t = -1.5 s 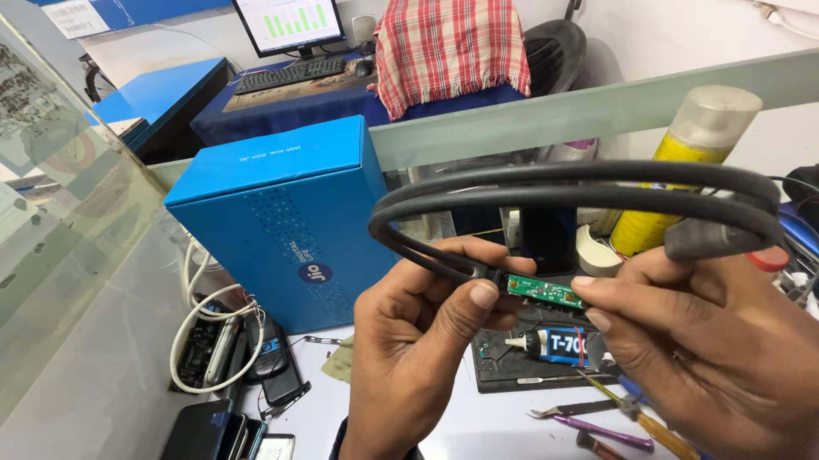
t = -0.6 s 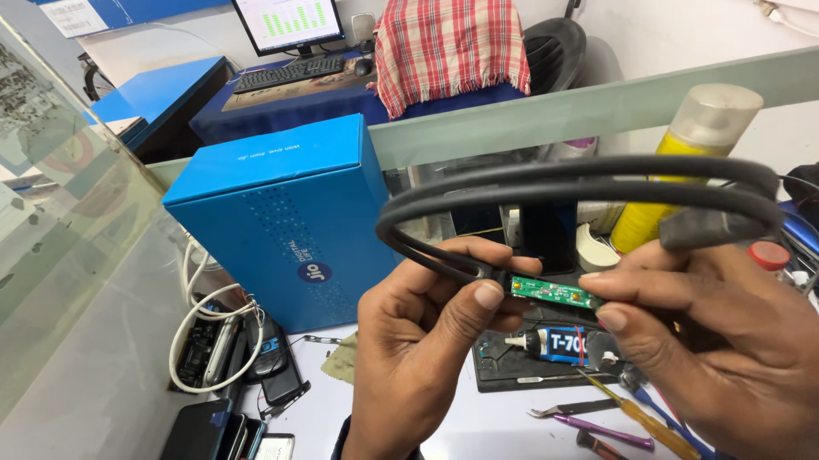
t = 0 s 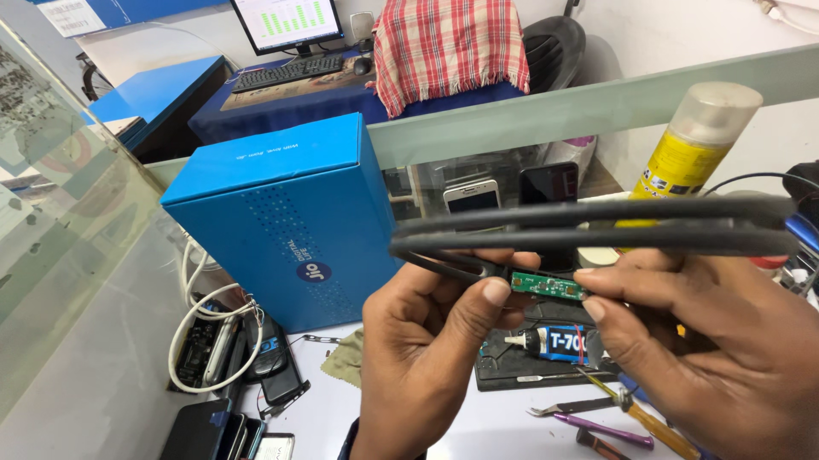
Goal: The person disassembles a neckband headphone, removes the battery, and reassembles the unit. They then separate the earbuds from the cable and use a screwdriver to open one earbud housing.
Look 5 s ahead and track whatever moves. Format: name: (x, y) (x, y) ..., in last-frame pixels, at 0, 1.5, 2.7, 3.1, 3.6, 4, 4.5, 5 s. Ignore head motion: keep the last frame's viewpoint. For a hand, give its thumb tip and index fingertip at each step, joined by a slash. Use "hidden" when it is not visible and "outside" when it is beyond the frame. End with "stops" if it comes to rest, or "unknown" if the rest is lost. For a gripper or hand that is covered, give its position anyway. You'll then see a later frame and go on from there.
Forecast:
black neckband headphone: (576, 230) (595, 391) (538, 355) (536, 317) outside outside outside outside
left hand: (495, 281)/(508, 250) (570, 298)/(557, 274) (556, 340)/(526, 309) (592, 419)/(566, 375) outside outside unknown
right hand: (605, 315)/(596, 280) (661, 329)/(663, 293) (595, 346)/(584, 317) (652, 389)/(631, 361) outside outside outside unknown

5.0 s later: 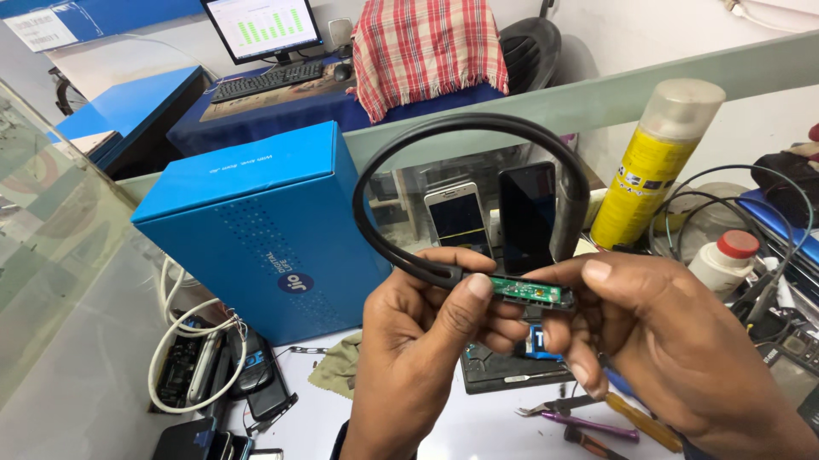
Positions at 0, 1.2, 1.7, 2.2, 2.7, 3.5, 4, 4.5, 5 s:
black neckband headphone: (467, 125) (561, 321) hidden hidden hidden hidden hidden hidden hidden
black plastic housing cover: hidden outside outside (496, 455) (503, 444) (510, 446) (512, 447) stops
left hand: (477, 282)/(487, 264) (514, 309)/(532, 303) (533, 292)/(538, 288) (526, 296)/(544, 295) (530, 288)/(541, 292) (539, 288)/(546, 291) (546, 286)/(551, 288) (553, 283)/(557, 287) (559, 284)/(560, 281)

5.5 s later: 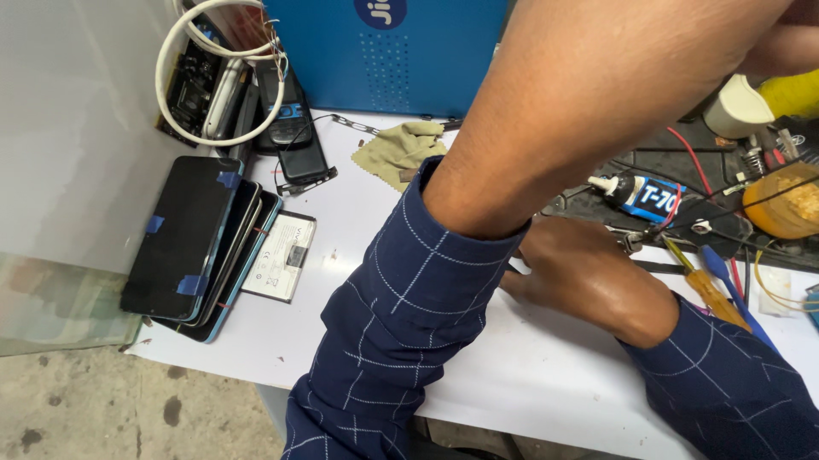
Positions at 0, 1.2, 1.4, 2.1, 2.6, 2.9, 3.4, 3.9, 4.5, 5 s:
black neckband headphone: hidden hidden (719, 14) (494, 55) (488, 64) (495, 80) (502, 103) (497, 105) (499, 107) (505, 102)
black plastic housing cover: hidden (513, 258) (521, 250) (536, 223) (552, 221) (603, 206) (615, 161) (587, 147) (599, 137) (598, 129)
right hand: (498, 279)/(502, 253) (521, 282)/(519, 248) (551, 274)/(545, 252) (570, 215)/(562, 218) (589, 215)/(585, 213) (644, 208)/(631, 203) (656, 173)/(643, 161) (630, 154)/(619, 141) (620, 153)/(631, 115) (620, 148)/(625, 115)

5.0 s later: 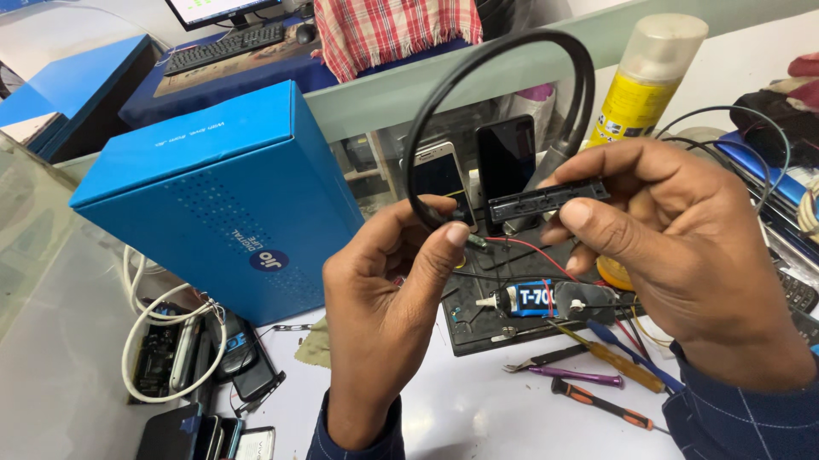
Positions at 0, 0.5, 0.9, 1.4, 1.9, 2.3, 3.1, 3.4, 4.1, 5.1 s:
black neckband headphone: (438, 215) (428, 209) (427, 202) (427, 202) (425, 211) (425, 216) (426, 215) (422, 221) (426, 217) (427, 190)
black plastic housing cover: (546, 202) (537, 216) (534, 222) (553, 216) (537, 221) (515, 229) (505, 235) (499, 242) (522, 240) (434, 382)
left hand: (460, 230)/(453, 206) (453, 230)/(447, 198) (454, 231)/(443, 191) (456, 229)/(444, 194) (451, 238)/(436, 192) (452, 244)/(434, 189) (454, 246)/(433, 192) (452, 245)/(431, 191) (448, 234)/(430, 198) (444, 208)/(445, 192)
right hand: (579, 211)/(564, 179) (564, 224)/(549, 198) (570, 237)/(567, 201) (587, 226)/(585, 195) (558, 226)/(542, 177) (532, 243)/(518, 178) (522, 252)/(511, 184) (518, 250)/(507, 187) (536, 236)/(537, 180) (454, 390)/(456, 377)

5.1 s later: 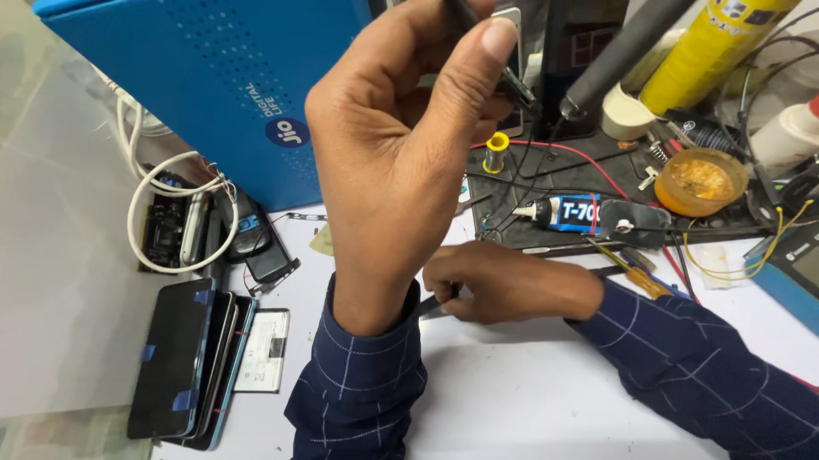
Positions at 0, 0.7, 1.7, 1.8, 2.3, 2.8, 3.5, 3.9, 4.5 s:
black neckband headphone: (467, 19) (491, 29) (487, 28) (488, 28) (480, 23) (496, 29) (481, 68) (462, 76) (444, 77)
black plastic housing cover: (433, 303) (456, 302) stops
left hand: (491, 51)/(494, 31) (518, 53)/(518, 40) (523, 46)/(515, 31) (524, 47)/(516, 32) (519, 42)/(512, 24) (536, 43)/(526, 28) (512, 79)/(517, 58) (485, 83)/(495, 65) (469, 81)/(478, 65)
right hand: (453, 311)/(456, 298) (550, 275)/(560, 253) (525, 255)/(537, 247) (535, 252)/(539, 238) (563, 250)/(567, 236) (586, 230)/(594, 216) (597, 176)/(625, 153) (624, 186)/(640, 171) (606, 224)/(594, 223)

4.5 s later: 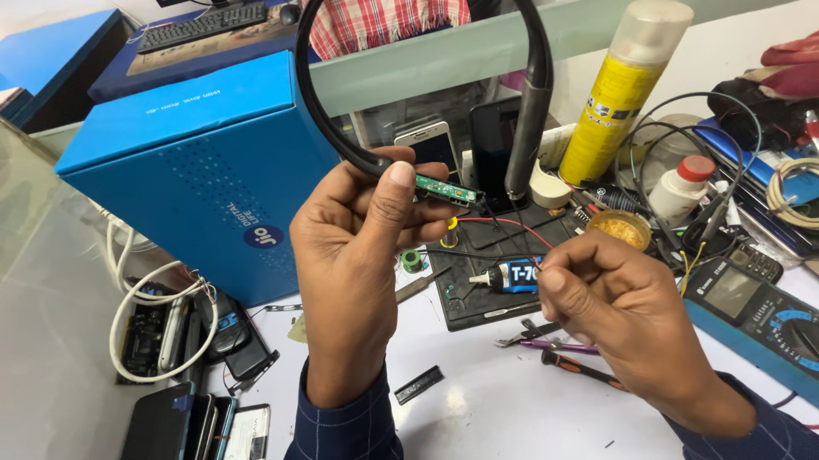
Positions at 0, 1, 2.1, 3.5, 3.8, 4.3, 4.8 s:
black neckband headphone: (377, 166) (383, 160) (390, 175) (424, 185) (426, 186) (431, 184) (414, 185)
left hand: (398, 168)/(408, 153) (403, 163)/(416, 148) (406, 178)/(417, 163) (441, 189)/(449, 172) (446, 189)/(452, 170) (453, 185)/(454, 168) (435, 184)/(437, 165)
right hand: (557, 280)/(548, 280) (596, 279)/(556, 233) (574, 259)/(558, 224) (544, 250)/(548, 216) (551, 247)/(551, 220) (539, 232)/(535, 222) (548, 181)/(534, 182)

